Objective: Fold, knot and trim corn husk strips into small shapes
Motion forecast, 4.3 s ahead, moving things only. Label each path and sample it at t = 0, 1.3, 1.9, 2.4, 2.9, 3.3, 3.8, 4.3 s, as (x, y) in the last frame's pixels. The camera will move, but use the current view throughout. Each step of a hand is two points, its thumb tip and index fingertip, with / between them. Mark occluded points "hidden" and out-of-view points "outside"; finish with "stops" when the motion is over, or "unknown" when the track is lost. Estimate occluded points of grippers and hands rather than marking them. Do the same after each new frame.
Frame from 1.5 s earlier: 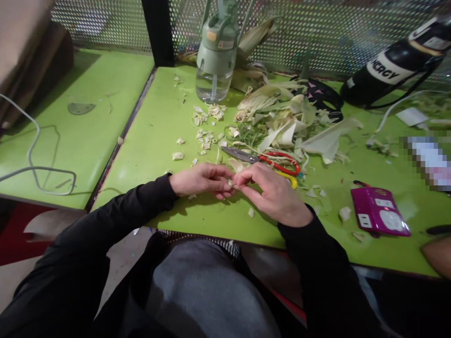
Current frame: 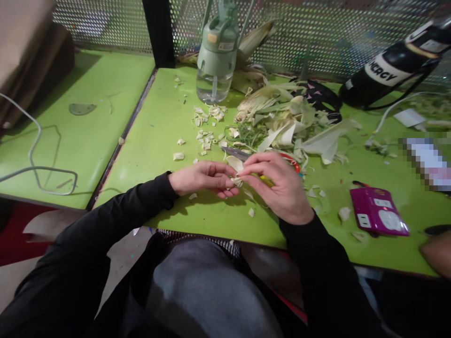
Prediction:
pale knotted corn husk strip: (237, 180) (243, 175) (237, 173) (237, 163) (234, 166) (233, 167) (228, 174) (237, 182)
left hand: (236, 186)/(238, 181) (238, 193)/(235, 186) (242, 183)/(238, 176) (235, 172)/(238, 170) (239, 177)/(232, 176) (233, 176)/(229, 177) (246, 191)/(233, 197) (246, 194)/(237, 201)
right hand: (244, 175)/(238, 173) (252, 161)/(252, 164) (244, 165)/(234, 151) (238, 169)/(241, 157) (237, 173)/(245, 164) (239, 171)/(239, 160) (231, 172)/(230, 170) (233, 171)/(233, 178)

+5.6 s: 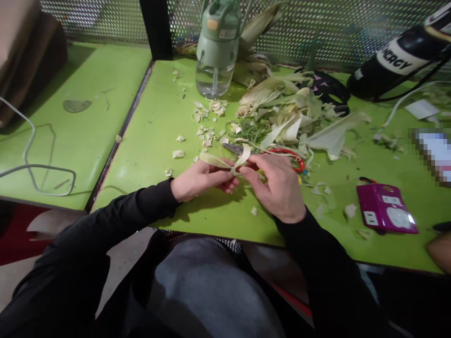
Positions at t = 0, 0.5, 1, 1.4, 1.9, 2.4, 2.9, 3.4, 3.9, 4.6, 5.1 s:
pale knotted corn husk strip: (233, 168) (239, 168) (239, 168) (242, 170) (243, 172) (237, 166) (240, 174) (238, 179) (242, 187) (235, 155) (231, 158)
left hand: (234, 174)/(239, 174) (233, 161)/(246, 169) (242, 174)/(235, 156) (238, 181)/(232, 157) (235, 188)/(246, 167) (238, 173)/(239, 157) (243, 181)/(235, 179) (246, 182)/(241, 186) (252, 195)/(244, 196) (239, 162)/(235, 150) (239, 160)/(230, 159)
right hand: (237, 169)/(238, 166) (250, 163)/(249, 170) (231, 181)/(233, 169) (235, 178)/(237, 169) (243, 175)/(242, 171) (245, 163)/(241, 165) (245, 167)/(247, 175) (236, 168)/(235, 167) (233, 171)/(233, 178) (229, 171)/(231, 181) (228, 177)/(232, 188)

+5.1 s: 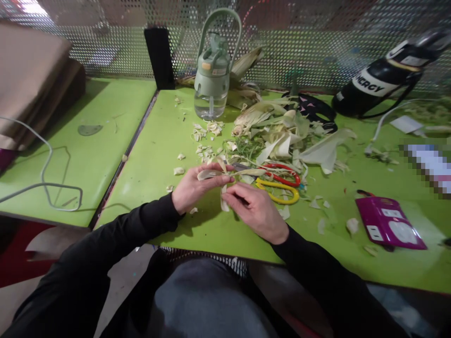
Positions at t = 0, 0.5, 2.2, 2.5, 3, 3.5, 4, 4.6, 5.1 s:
pale knotted corn husk strip: (227, 175) (231, 181) (260, 186) (253, 181) (251, 178) (239, 170) (233, 175) (235, 178) (237, 188)
left hand: (234, 178)/(226, 176) (234, 189)/(230, 181) unknown
right hand: (225, 193)/(229, 204) (235, 186)/(237, 191) (271, 165)/(263, 174) (261, 162)/(255, 171) (256, 160)/(255, 170) (252, 165)/(246, 171) (236, 177)/(239, 185) (241, 173)/(242, 173) (236, 177)/(238, 180)

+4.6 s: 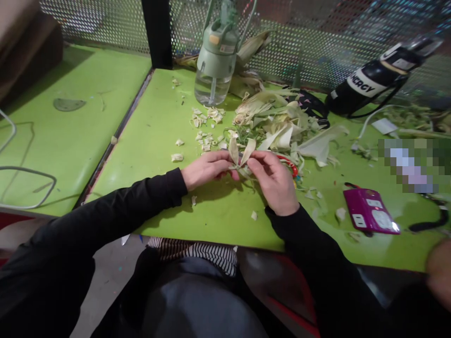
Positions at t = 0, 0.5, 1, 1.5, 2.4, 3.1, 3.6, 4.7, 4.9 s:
pale knotted corn husk strip: (240, 165) (241, 176) (235, 162) (236, 167) (235, 154) (240, 169) (238, 161) stops
left hand: (231, 166)/(238, 170) (241, 181)/(240, 184) (236, 159)/(239, 165) (240, 168)/(237, 165) (235, 154)/(234, 156) (244, 184)/(240, 181) (241, 167)/(241, 167) (245, 171)/(241, 177) (244, 173)/(243, 176)
right hand: (246, 160)/(245, 161) (241, 165)/(242, 168) (261, 155)/(265, 148) (239, 174)/(238, 173) (240, 169)/(243, 164) (246, 168)/(240, 165) (246, 167)/(248, 163) (242, 170)/(245, 161) (242, 169)/(247, 159)

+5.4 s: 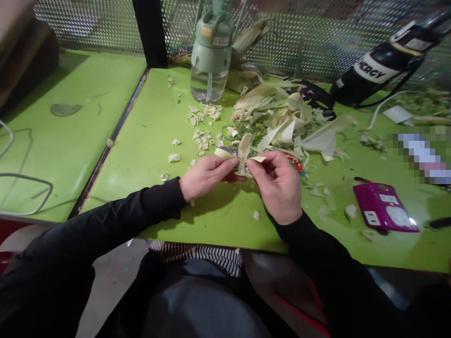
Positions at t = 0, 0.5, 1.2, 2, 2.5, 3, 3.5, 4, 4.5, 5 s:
pale knotted corn husk strip: (242, 161) (239, 164) (238, 171) (238, 171) (237, 169) (238, 173) (238, 172) (242, 171) (239, 171) (238, 170)
left hand: (245, 159)/(241, 177) (239, 169)/(239, 175) (242, 170)/(241, 175) (240, 172)/(240, 176) (237, 180)/(244, 179) (242, 185)/(242, 180) (239, 183)/(243, 181) (241, 181)/(241, 175) (243, 184)/(245, 180) (247, 178)/(248, 170)
right hand: (247, 161)/(253, 164) (245, 164)/(246, 152) (248, 167)/(233, 158) (247, 172)/(240, 169) (246, 173)/(240, 171) (246, 175)/(242, 177) (246, 176)/(242, 178) (248, 172)/(245, 172) (246, 173)/(246, 173) (247, 178)/(242, 174)

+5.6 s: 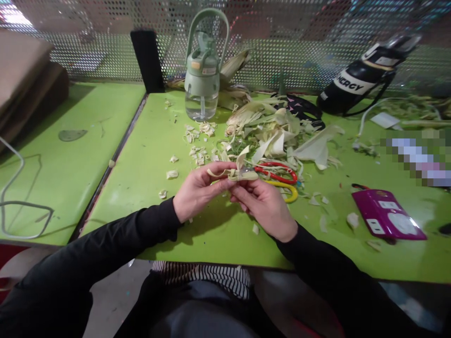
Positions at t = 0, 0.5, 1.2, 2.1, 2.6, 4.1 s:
pale knotted corn husk strip: (237, 174) (231, 177) (235, 185) stops
right hand: (228, 187)/(228, 190) (240, 181)/(242, 183) (240, 185)/(239, 187) (242, 182)/(243, 187) (238, 182)/(243, 187) (237, 179)/(241, 183)

